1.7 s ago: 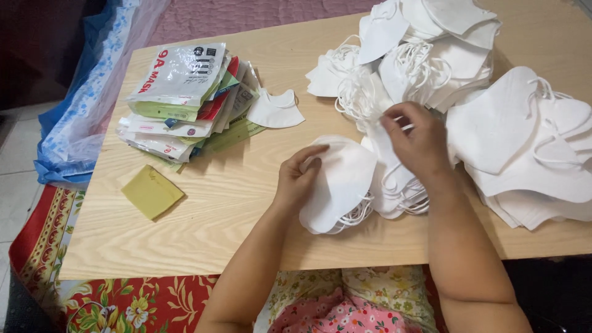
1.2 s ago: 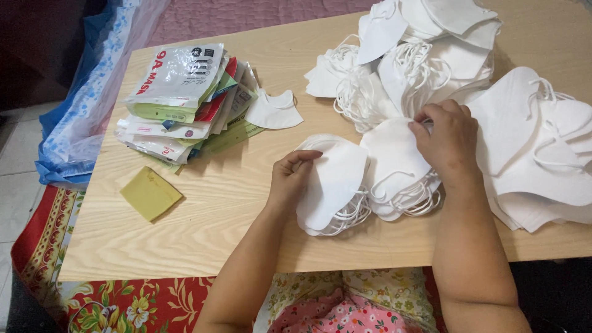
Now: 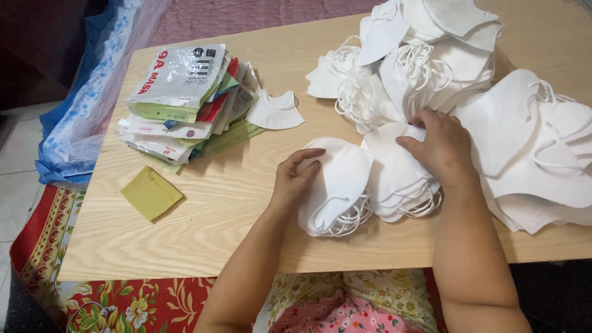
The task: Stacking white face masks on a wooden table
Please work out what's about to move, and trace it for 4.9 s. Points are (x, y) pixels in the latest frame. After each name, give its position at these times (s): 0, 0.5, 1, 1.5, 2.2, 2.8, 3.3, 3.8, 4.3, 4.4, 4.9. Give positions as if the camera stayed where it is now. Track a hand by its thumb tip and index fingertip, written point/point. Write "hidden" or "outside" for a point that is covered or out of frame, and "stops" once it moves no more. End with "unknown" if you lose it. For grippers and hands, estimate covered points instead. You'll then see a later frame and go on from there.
white face mask: (396, 160) (416, 127) (341, 180) (338, 184) (338, 187) (341, 190) (340, 188) (340, 188) (340, 188) (340, 188) hidden
white face mask: hidden hidden hidden hidden hidden hidden (399, 170) (399, 170) (425, 135) (418, 152) (337, 184)
left hand: (319, 164)/(322, 150) (313, 163)/(319, 155) (314, 152)/(323, 157) (318, 155)/(320, 158) (316, 152)/(318, 161) (308, 150)/(315, 159) (320, 163)/(322, 151) (322, 164)/(325, 156) (318, 164)/(324, 160) (319, 165)/(325, 160) (324, 160)/(323, 159)
right hand: (404, 138)/(414, 122) (460, 93)/(473, 91) (352, 138)/(353, 130) (348, 143)/(345, 139) (345, 148)/(342, 143) (350, 148)/(350, 143) (399, 148)/(406, 132) (400, 147)/(403, 140) (466, 99)/(482, 91) (445, 113)/(462, 98) (395, 143)/(398, 122)

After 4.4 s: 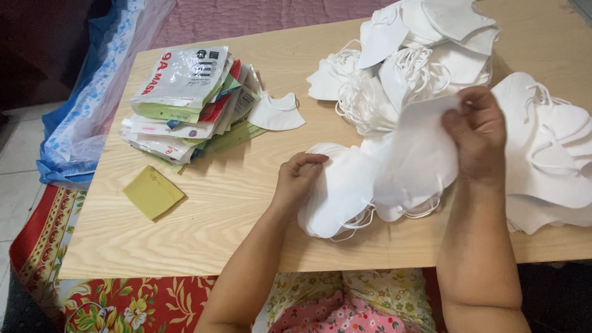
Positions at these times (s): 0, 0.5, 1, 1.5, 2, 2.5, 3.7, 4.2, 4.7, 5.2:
white face mask: (418, 153) (338, 184) (338, 184) (338, 184) hidden hidden hidden hidden hidden hidden
white face mask: hidden (400, 174) (400, 175) (414, 157) (339, 182) hidden hidden hidden hidden hidden
stack of white face masks: (337, 195) (337, 195) (337, 195) (337, 195) (333, 195) (295, 157) (325, 170) (324, 165) (293, 152) (289, 150)
white face mask: hidden hidden hidden hidden hidden (332, 188) (331, 168) (328, 161) (296, 149) hidden
left hand: (320, 166)/(326, 161) (325, 161)/(324, 160) (319, 160)/(318, 159) (306, 153)/(306, 150) (311, 155)/(308, 135) (276, 147)/(278, 138) (290, 142)/(296, 146) (288, 145)/(294, 140) (273, 143)/(271, 134) (269, 145)/(267, 135)
right hand: (444, 116)/(461, 101) (395, 144)/(398, 124) (403, 155)/(407, 132) (440, 120)/(442, 119) (341, 144)/(344, 136) (356, 170)/(359, 148) (371, 149)/(375, 123) (360, 138)/(364, 126) (334, 185)/(348, 143) (322, 195)/(331, 161)

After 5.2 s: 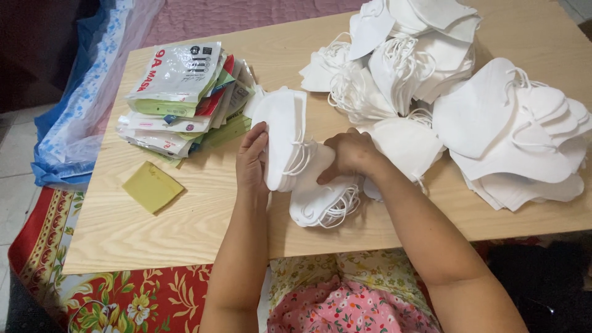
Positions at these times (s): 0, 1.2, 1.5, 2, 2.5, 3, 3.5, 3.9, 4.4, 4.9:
stack of white face masks: (283, 139) (277, 137) (272, 136) (391, 168) stops
white face mask: (316, 178) (278, 136) hidden hidden hidden hidden hidden hidden hidden hidden
white face mask: hidden (322, 179) (323, 179) (335, 158) (324, 155) (332, 142) (323, 160) (323, 160) hidden hidden
white face mask: hidden hidden hidden hidden hidden hidden (391, 144) (388, 146) (350, 160) (323, 162)
left hand: (264, 136)/(261, 127) (259, 137)/(257, 128) (256, 135)/(254, 127) (299, 136)/(308, 139) (296, 135)/(297, 141) (295, 132)/(295, 135) (308, 149)/(308, 137) (302, 151)/(303, 138) (288, 131)/(307, 137) (304, 145)/(302, 143)
right hand: (316, 183)/(324, 151) (321, 166)/(323, 134) (332, 161)/(324, 150) (349, 134)/(343, 128) (353, 132)/(356, 120) (369, 110)/(373, 108) (396, 128)/(413, 100) (400, 128)/(414, 105) (364, 132)/(373, 113) (397, 130)/(409, 113)

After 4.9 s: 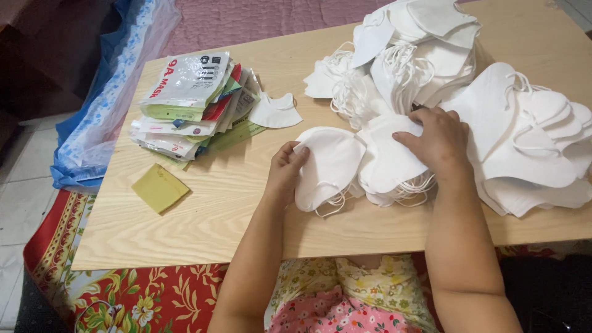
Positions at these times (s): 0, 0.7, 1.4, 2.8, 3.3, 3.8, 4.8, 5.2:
white face mask: (391, 154) (392, 127) (329, 167) hidden hidden hidden hidden hidden
white face mask: hidden hidden (389, 154) (324, 167) (324, 167) hidden hidden hidden
white face mask: hidden hidden hidden (388, 146) (392, 146) (337, 170) (328, 173) (322, 166)
left hand: (307, 150)/(305, 148) (300, 157)/(309, 147) (307, 150)/(307, 149) (310, 156)/(317, 144) (300, 158)/(306, 145) (300, 140)/(315, 144) (316, 157)/(308, 139) (305, 156)/(306, 145)
right hand: (400, 135)/(412, 119) (422, 105)/(427, 100) (394, 134)/(410, 116) (397, 134)/(410, 112) (407, 106)/(415, 97) (346, 135)/(350, 126) (339, 135)/(341, 131) (386, 138)/(401, 122)

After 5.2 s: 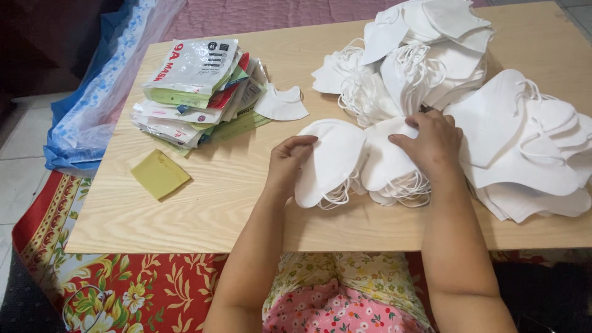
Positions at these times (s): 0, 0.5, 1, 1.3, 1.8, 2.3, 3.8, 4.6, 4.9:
white face mask: (390, 154) (408, 145) (332, 164) (332, 164) (332, 164) hidden hidden hidden hidden
white face mask: hidden hidden (392, 155) (393, 153) (396, 154) (336, 166) stops
left hand: (311, 150)/(313, 139) (304, 148)/(312, 138) (320, 149)/(314, 132) (318, 150)/(319, 141) (307, 150)/(316, 142) (316, 135)/(325, 142) (319, 152)/(322, 144) stops
right hand: (394, 137)/(409, 122) (427, 113)/(433, 103) (391, 122)/(400, 106) (403, 135)/(417, 118) (413, 110)/(423, 103) (352, 129)/(355, 126) (392, 118)/(403, 109) (398, 139)/(413, 120) (400, 138)/(416, 121)

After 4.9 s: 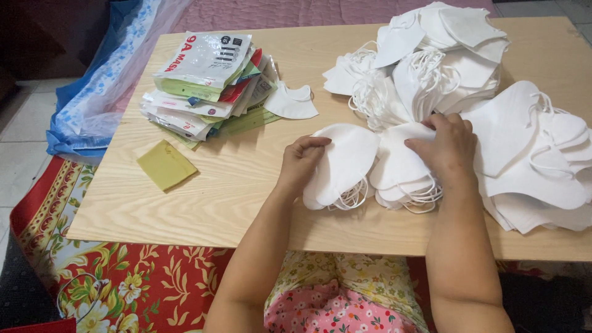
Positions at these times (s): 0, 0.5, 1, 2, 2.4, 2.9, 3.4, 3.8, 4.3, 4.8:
white face mask: (401, 155) (418, 146) (347, 169) (342, 162) hidden hidden hidden hidden hidden hidden
white face mask: hidden hidden hidden (406, 151) (356, 167) (311, 143) (304, 139) (306, 142) hidden hidden
white face mask: hidden hidden hidden hidden hidden (337, 169) (337, 163) (396, 119) (321, 143) (302, 134)
left hand: (324, 150)/(328, 142) (319, 151)/(329, 145) (335, 151)/(331, 146) (318, 141)/(321, 137) (327, 142)/(333, 141) (296, 132)/(282, 108) (287, 133)/(287, 120) (284, 140)/(289, 125) (303, 130)/(277, 103) (282, 129)/(277, 118)
right hand: (408, 142)/(425, 126) (455, 109)/(461, 107) (372, 128)/(375, 119) (423, 124)/(431, 120) (377, 133)/(383, 126) (356, 141)/(369, 123) (350, 149)/(359, 123) (412, 107)/(415, 105) (363, 127)/(368, 120) (358, 148)/(362, 141)

